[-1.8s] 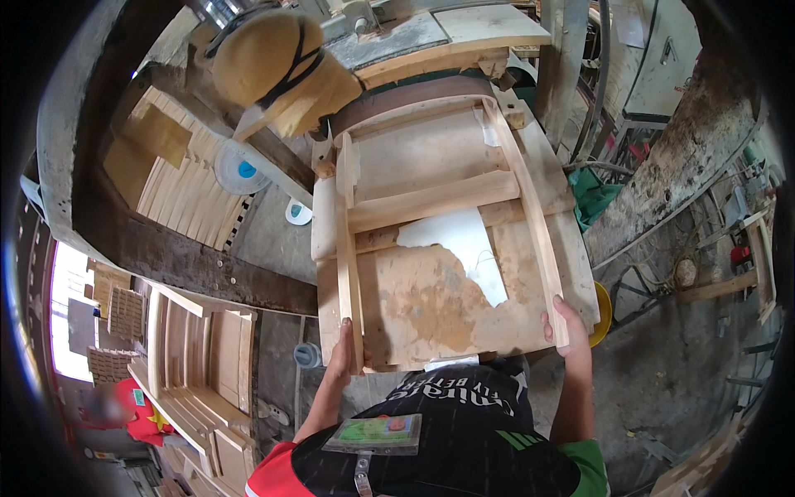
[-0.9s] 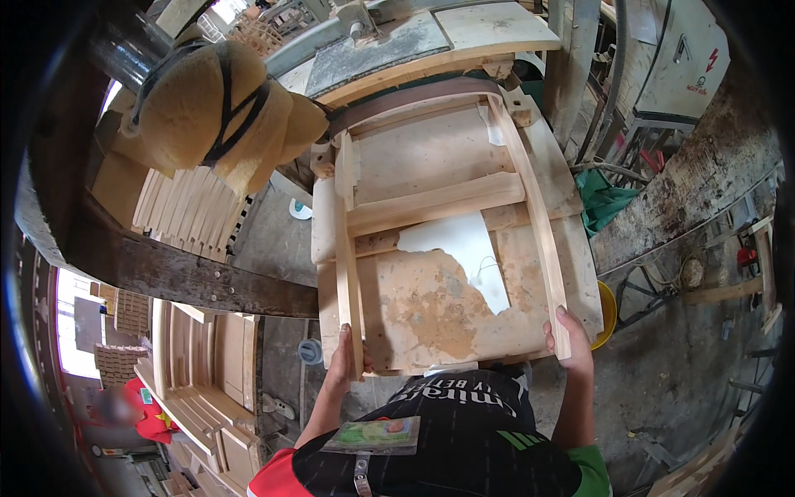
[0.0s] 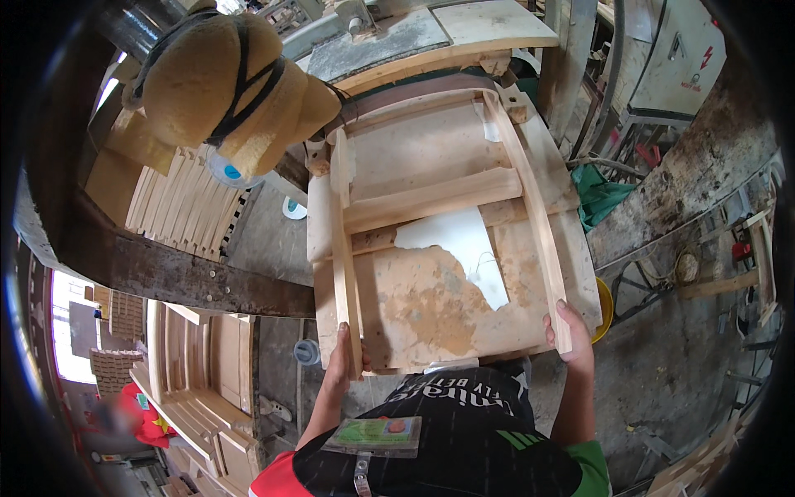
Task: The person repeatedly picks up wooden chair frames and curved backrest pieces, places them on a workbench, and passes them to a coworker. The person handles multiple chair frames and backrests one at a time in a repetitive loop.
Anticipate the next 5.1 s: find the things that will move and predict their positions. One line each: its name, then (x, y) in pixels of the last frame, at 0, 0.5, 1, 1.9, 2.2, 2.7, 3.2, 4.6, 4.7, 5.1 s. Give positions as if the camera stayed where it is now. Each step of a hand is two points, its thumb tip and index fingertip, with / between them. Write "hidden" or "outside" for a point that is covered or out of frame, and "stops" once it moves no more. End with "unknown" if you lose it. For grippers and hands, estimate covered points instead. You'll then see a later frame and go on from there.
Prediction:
small white wiping scrap: hidden hidden hidden (488, 302) (478, 302) (533, 209) (408, 150) hidden hidden hidden
left hand: (341, 325)/(365, 348) (342, 325)/(364, 347) (351, 328)/(363, 339) (479, 307)/(473, 303) (468, 300)/(460, 298) (475, 322)/(469, 319) (371, 221)/(346, 203) (363, 234)/(340, 211) stops
right hand: (562, 302)/(551, 303) (515, 305)/(531, 286) (503, 300)/(509, 295) (493, 303)/(490, 292) (484, 291)/(485, 287) (525, 195)/(519, 196) (394, 157)/(399, 148) (340, 132)/(342, 137) stops

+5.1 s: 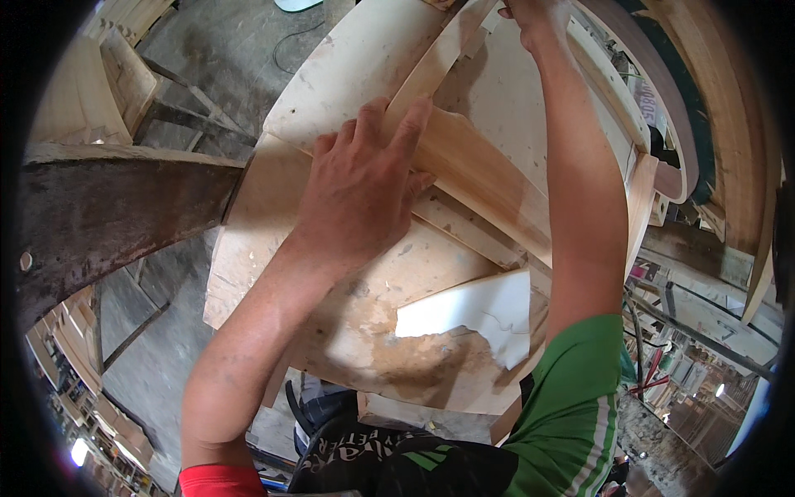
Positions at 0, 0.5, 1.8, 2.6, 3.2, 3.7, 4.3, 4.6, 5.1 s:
wooden chair frame with curved backrest: (482, 176) (482, 176) (482, 176) (482, 176) (512, 172) (513, 166) (504, 191) (494, 216) (437, 277)
small white wiping scrap: hidden hidden (552, 61) (623, 337) hidden hidden hidden hidden hidden
left hand: (418, 176)/(425, 98) (417, 178)/(429, 99) (413, 166)/(416, 97) (412, 148)/(414, 84) (420, 151)/(419, 82) (344, 220)/(320, 160) (286, 313)/(257, 280) (276, 356)/(246, 311) (246, 423)/(221, 371)
right hand: outside outside (561, 66)/(548, 54) (636, 341)/(637, 334) (520, 391)/(531, 382) (507, 391)/(522, 378) (499, 429)/(513, 411) (491, 456)/(509, 436) (459, 496)/(466, 476)

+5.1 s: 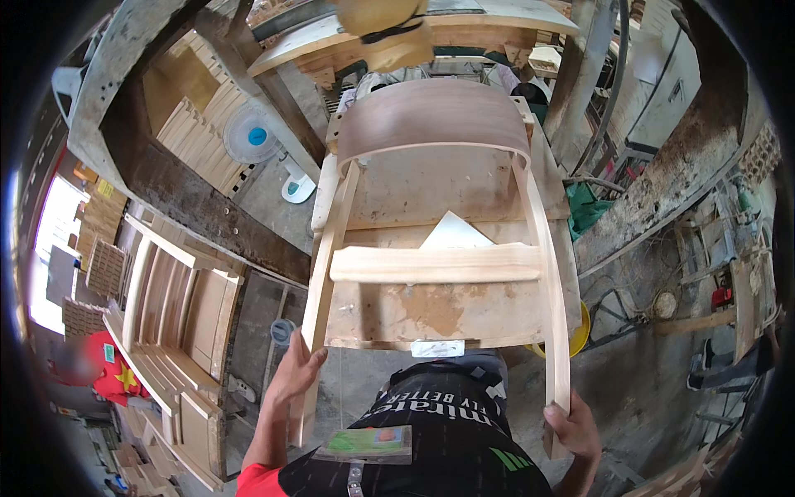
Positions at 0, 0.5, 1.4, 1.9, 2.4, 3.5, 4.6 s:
wooden chair frame with curved backrest: (435, 263) (445, 254) (461, 380) (613, 415) (684, 382) (729, 328) (734, 308)
left hand: (323, 347)/(311, 328) (349, 255)/(354, 269) (364, 392)/(365, 383) (588, 429)/(598, 395) (638, 360)/(632, 354) (723, 288)/(717, 284) (733, 269)/(725, 263)
right hand: (549, 410)/(554, 393) (524, 340)/(530, 334) (515, 487)/(526, 482) outside (646, 483)/(647, 485) (721, 385)/(718, 390) (734, 355)/(732, 361)

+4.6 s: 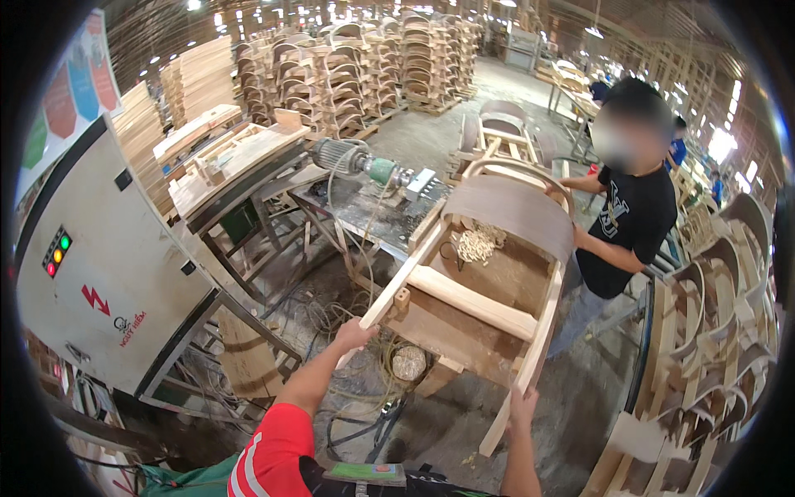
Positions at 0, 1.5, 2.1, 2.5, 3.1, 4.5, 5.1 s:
left hand: (377, 329)/(365, 328) outside outside unknown
right hand: (511, 384)/(521, 383) outside outside outside unknown

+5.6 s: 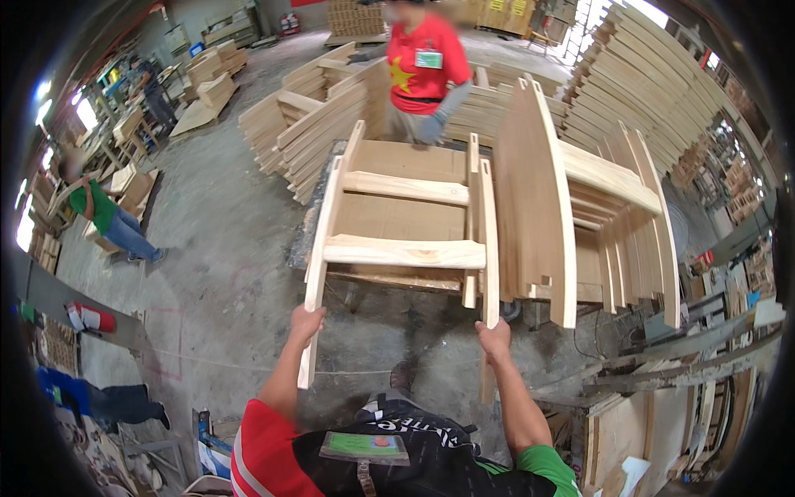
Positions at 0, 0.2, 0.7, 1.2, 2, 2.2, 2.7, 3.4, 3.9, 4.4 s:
H-shaped wooden chair frame: (405, 252) (393, 275) (446, 377) (530, 496) (592, 468) (601, 472) outside (608, 490) stops
left hand: (327, 310)/(324, 313) (320, 340)/(318, 343) (350, 387)/(349, 383) (507, 464)/(502, 459) (593, 454)/(591, 439) (599, 471)/(606, 455) outside outside outside outside
right hand: (478, 325)/(488, 322) (479, 350)/(494, 342) (519, 467)/(534, 463) outside outside outside unknown

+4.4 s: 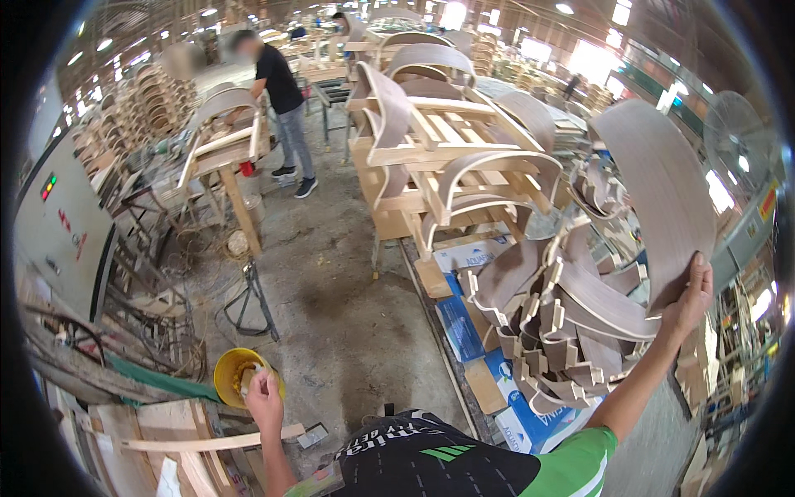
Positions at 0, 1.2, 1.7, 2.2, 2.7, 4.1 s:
curved brown backrest piece: (667, 193) (153, 452) hidden hidden hidden (125, 489)
left hand: (271, 376)/(269, 371) outside unknown
right hand: (703, 258)/(695, 258) (197, 361)/(174, 338) (109, 425)/(100, 419) (109, 442)/(100, 434) (112, 440)/(103, 431) (120, 435)/(118, 427)

